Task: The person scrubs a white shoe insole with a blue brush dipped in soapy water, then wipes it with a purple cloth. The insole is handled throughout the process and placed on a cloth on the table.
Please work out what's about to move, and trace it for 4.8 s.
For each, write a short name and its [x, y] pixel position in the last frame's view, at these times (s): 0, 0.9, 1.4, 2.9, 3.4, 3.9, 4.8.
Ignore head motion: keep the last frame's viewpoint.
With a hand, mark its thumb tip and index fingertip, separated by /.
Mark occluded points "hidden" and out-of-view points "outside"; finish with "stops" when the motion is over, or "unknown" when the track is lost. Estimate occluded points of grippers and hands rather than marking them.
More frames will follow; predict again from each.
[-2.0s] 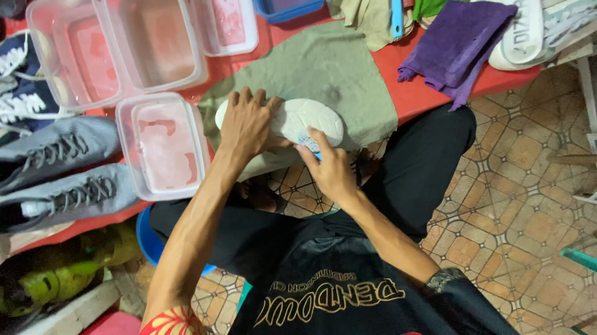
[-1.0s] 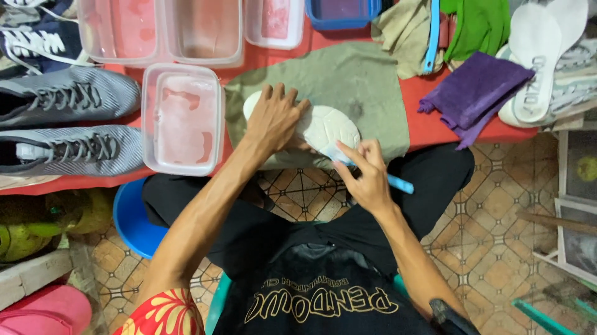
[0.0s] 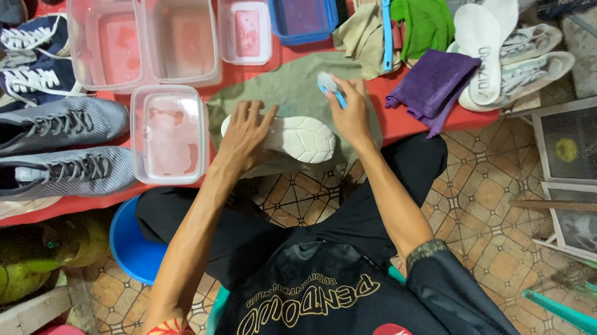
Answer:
white sneaker: [282, 137] [288, 145] [275, 146] [287, 146] [286, 173] [274, 149] [270, 149]
purple cloth: [434, 87] [428, 89] [305, 138] [323, 156] [317, 163] [341, 137] [316, 119]
left hand: [267, 152]/[273, 108] [271, 169]/[266, 128] [276, 165]/[260, 129] [269, 171]/[264, 135] [283, 199]/[256, 179] [272, 184]/[238, 169] [276, 183]/[248, 158]
right hand: [328, 95]/[333, 78] [428, 89]/[443, 83] [316, 150]/[287, 124] [327, 162]/[314, 145] [325, 177]/[308, 154] [325, 132]/[353, 107] [298, 127]/[287, 107]

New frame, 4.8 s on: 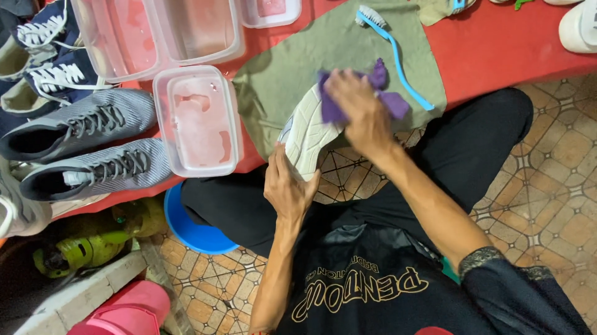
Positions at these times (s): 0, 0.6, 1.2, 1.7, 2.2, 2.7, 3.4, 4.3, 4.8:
white sneaker: [308, 132] [317, 112] [301, 131] [322, 158] [319, 164] [315, 163] [338, 163] [353, 196] [345, 211]
purple cloth: [362, 95] [323, 144] [342, 132] [419, 129] [366, 142] [397, 148] [414, 140] [403, 148] [359, 181]
left hand: [317, 170]/[284, 146] [320, 172]/[283, 149] [310, 171]/[278, 151] [321, 190]/[288, 175] [327, 198]/[292, 181] [301, 189]/[283, 174] [333, 205]/[303, 175] [361, 222]/[340, 188] [360, 216]/[343, 193]
right hand: [339, 104]/[325, 83] [306, 158]/[287, 153] [330, 147]/[308, 133] [418, 142]/[406, 120] [352, 141]/[343, 131] [410, 130]/[411, 116] [435, 116]/[427, 105] [401, 132]/[408, 118] [356, 231]/[333, 206]

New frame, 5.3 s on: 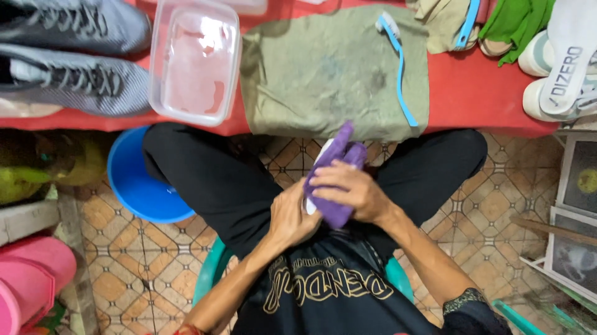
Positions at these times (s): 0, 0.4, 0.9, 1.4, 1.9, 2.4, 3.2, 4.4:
white sneaker: [315, 181] [313, 173] [307, 171] [298, 167] [314, 179] [310, 185] [296, 207] [301, 227]
purple cloth: [336, 175] [348, 150] [365, 146] [361, 181] [383, 142] [365, 141] [338, 148] [340, 167]
left hand: [325, 205]/[315, 191] [321, 189]/[305, 174] [309, 182]/[298, 166] [289, 182]/[293, 152] [300, 206]/[306, 166] [310, 194]/[307, 171] [309, 201]/[309, 172] [316, 217]/[318, 194]
right hand: [323, 200]/[312, 193] [341, 153]/[340, 132] [366, 145]/[368, 121] [361, 168]/[358, 160] [377, 140]/[376, 127] [351, 140]/[351, 129] [331, 163]/[309, 161] [326, 208]/[309, 169]

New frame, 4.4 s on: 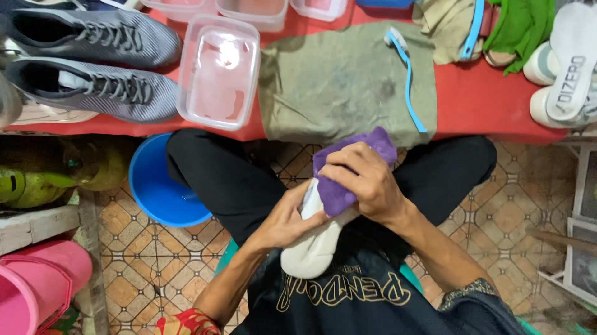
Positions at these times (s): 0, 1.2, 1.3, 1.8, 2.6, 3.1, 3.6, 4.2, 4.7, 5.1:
white sneaker: [315, 226] [315, 187] [315, 184] [324, 182] [309, 177] [331, 166] [339, 173] [328, 202] stops
purple cloth: [353, 167] [383, 162] [362, 165] [390, 154] [513, 97] [493, 88] stops
left hand: [330, 216]/[331, 195] [316, 194]/[311, 171] [322, 193]/[317, 170] [323, 194]/[318, 166] [306, 192]/[299, 158] [327, 180]/[325, 148] [318, 162]/[319, 140] [310, 158]/[314, 155] [312, 169]/[315, 150] [320, 173]/[316, 154]
right hand: [340, 204]/[323, 170] [381, 151]/[374, 141] [354, 186]/[336, 170] [384, 138]/[392, 132] [563, 89]/[588, 88] [395, 134]/[389, 151] [350, 175]/[340, 165] [346, 206]/[334, 187] [354, 203]/[339, 181] [351, 207]/[337, 184]

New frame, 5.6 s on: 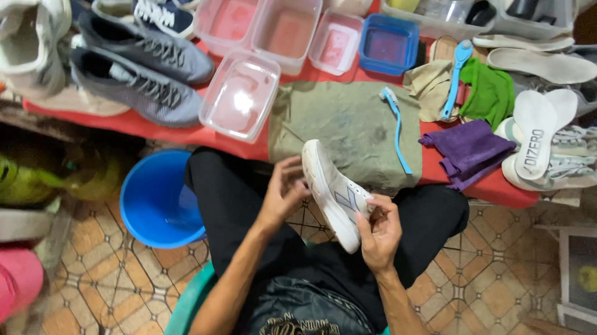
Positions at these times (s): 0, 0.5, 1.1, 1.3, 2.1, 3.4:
white sneaker: [338, 197] [314, 185] [339, 115] [338, 118] [320, 138] [297, 138]
blue long-handled brush: [397, 128] [397, 128] [404, 108] [417, 114] [309, 34] [272, 70]
left hand: [306, 186]/[299, 157] [315, 194]/[297, 160] [337, 139]/[326, 92] [328, 148]/[317, 107] [315, 170]/[291, 121] [297, 163]/[270, 127]
right hand: [357, 213]/[369, 202] [364, 179]/[362, 174] [409, 125]/[411, 121] [433, 119]/[427, 120] [320, 36]/[300, 28] [264, 80]/[265, 81]

